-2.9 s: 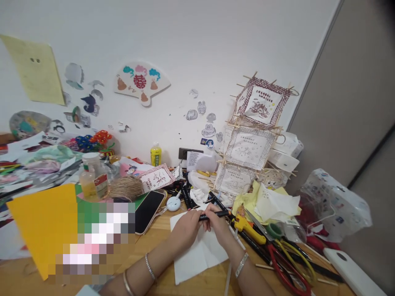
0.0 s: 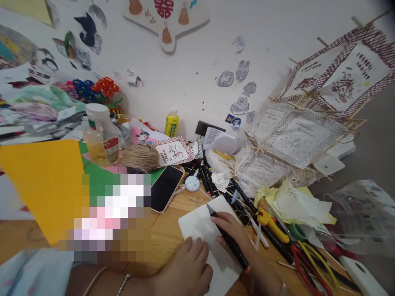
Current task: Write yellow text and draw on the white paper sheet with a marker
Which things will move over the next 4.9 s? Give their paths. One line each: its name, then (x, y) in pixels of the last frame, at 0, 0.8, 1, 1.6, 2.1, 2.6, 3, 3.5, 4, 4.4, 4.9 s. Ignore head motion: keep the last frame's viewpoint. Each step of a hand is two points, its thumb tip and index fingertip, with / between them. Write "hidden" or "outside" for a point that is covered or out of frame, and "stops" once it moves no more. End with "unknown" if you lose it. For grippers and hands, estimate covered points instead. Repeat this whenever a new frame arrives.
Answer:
black marker with orange end band: (230, 241) (223, 224) (223, 225) (222, 225) (223, 224) (223, 225) (223, 224) (225, 224) stops
right hand: (215, 235)/(208, 220) (202, 221)/(208, 230) (202, 222)/(207, 231) (201, 223)/(207, 232) (202, 221)/(208, 230) (202, 222)/(208, 231) (203, 220)/(209, 230) (204, 220)/(210, 229) stops

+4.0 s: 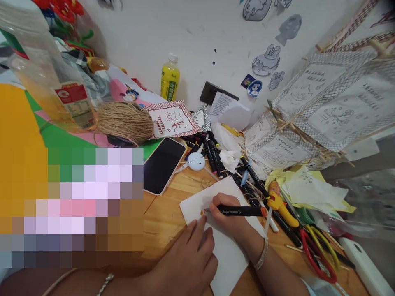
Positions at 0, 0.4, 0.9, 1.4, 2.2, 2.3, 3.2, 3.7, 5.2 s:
black marker with orange end band: (235, 210) (235, 209) (238, 209) (237, 209) (236, 210) (235, 211) (236, 208) (246, 200) (235, 207)
white paper sheet: (220, 236) (220, 236) (219, 236) (219, 237) (215, 237) (214, 237) (214, 238) (210, 237) (208, 237)
right hand: (210, 205)/(215, 215) (211, 205)/(217, 215) (213, 203)/(219, 214) (212, 204)/(219, 215) (209, 205)/(214, 215) (209, 206)/(213, 215) (210, 205)/(215, 214) (220, 197)/(223, 208) (212, 201)/(218, 212)

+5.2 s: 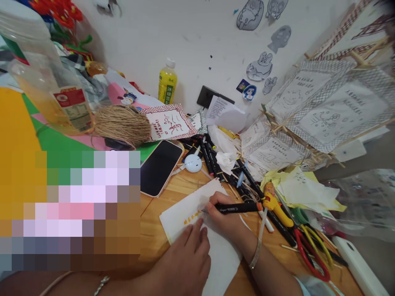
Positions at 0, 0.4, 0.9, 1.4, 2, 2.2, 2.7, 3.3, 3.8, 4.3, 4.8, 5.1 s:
black marker with orange end band: (231, 208) (232, 209) (230, 212) (229, 211) (230, 208) (229, 209) (235, 203) (236, 193) (236, 209) (229, 214) stops
white paper sheet: (205, 238) (203, 239) (202, 239) (202, 239) (202, 239) (202, 239) (202, 235) (204, 230) (207, 225) (209, 228) stops
left hand: (207, 271)/(203, 254) (209, 268)/(201, 253) (208, 269)/(202, 253) (208, 269)/(202, 252) (207, 270)/(202, 253) (208, 270)/(202, 251) (210, 265)/(201, 254) (212, 259)/(201, 255) (213, 257)/(202, 257) (212, 264)/(205, 258) (211, 266)/(205, 258) (212, 268)/(206, 257)
right hand: (209, 202)/(214, 213) (208, 204)/(213, 214) (205, 208)/(208, 218) (205, 209)/(209, 218) (207, 205)/(214, 215) (207, 205)/(214, 215) (210, 200)/(216, 211) (216, 187)/(218, 194) (214, 196)/(215, 191) (203, 207)/(209, 217) stops

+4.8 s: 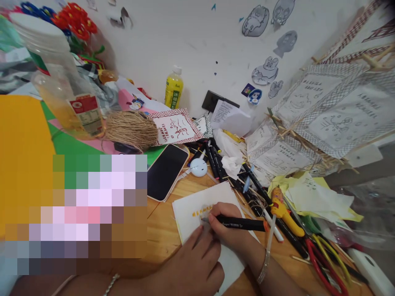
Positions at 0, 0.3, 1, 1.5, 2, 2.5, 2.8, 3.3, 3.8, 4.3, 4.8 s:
black marker with orange end band: (235, 223) (235, 223) (236, 221) (235, 220) (237, 219) (237, 218) stops
right hand: (209, 214)/(212, 226) (209, 212)/(213, 224) (210, 213)/(214, 225) (210, 212)/(216, 224) (212, 210)/(220, 222) (212, 211)/(220, 222) (213, 210)/(221, 221) (214, 210)/(220, 222) (216, 208)/(223, 220) stops

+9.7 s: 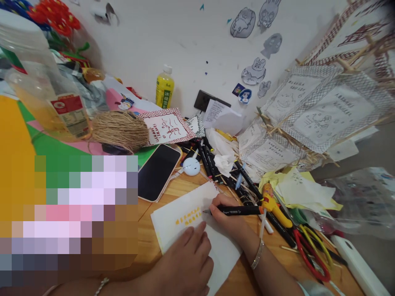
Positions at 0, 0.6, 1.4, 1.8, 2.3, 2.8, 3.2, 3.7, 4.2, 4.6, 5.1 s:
black marker with orange end band: (233, 210) (232, 210) (232, 210) (235, 209) (233, 209) (232, 207) (259, 196) (271, 202) (251, 202) (244, 200) (220, 203)
white paper sheet: (197, 238) (197, 237) (197, 237) (197, 237) (197, 237) (197, 237) (201, 220) (206, 215) (206, 213) (206, 214) (203, 214)
left hand: (212, 284)/(205, 259) (213, 284)/(205, 260) (210, 284)/(205, 259) (211, 285)/(205, 260) (210, 286)/(204, 260) (211, 285)/(202, 259) (205, 258)/(197, 257) (201, 245)/(196, 242) (201, 246)/(193, 250) (208, 258)/(197, 253) (207, 265)/(201, 254)
right hand: (211, 206)/(216, 215) (211, 205)/(215, 215) (211, 206)/(216, 215) (213, 203)/(217, 213) (213, 202)/(218, 212) (214, 204)/(218, 213) (237, 181)/(237, 190) (249, 180)/(244, 187) (232, 185)/(230, 183) (225, 191)/(221, 186) (200, 205)/(201, 207)

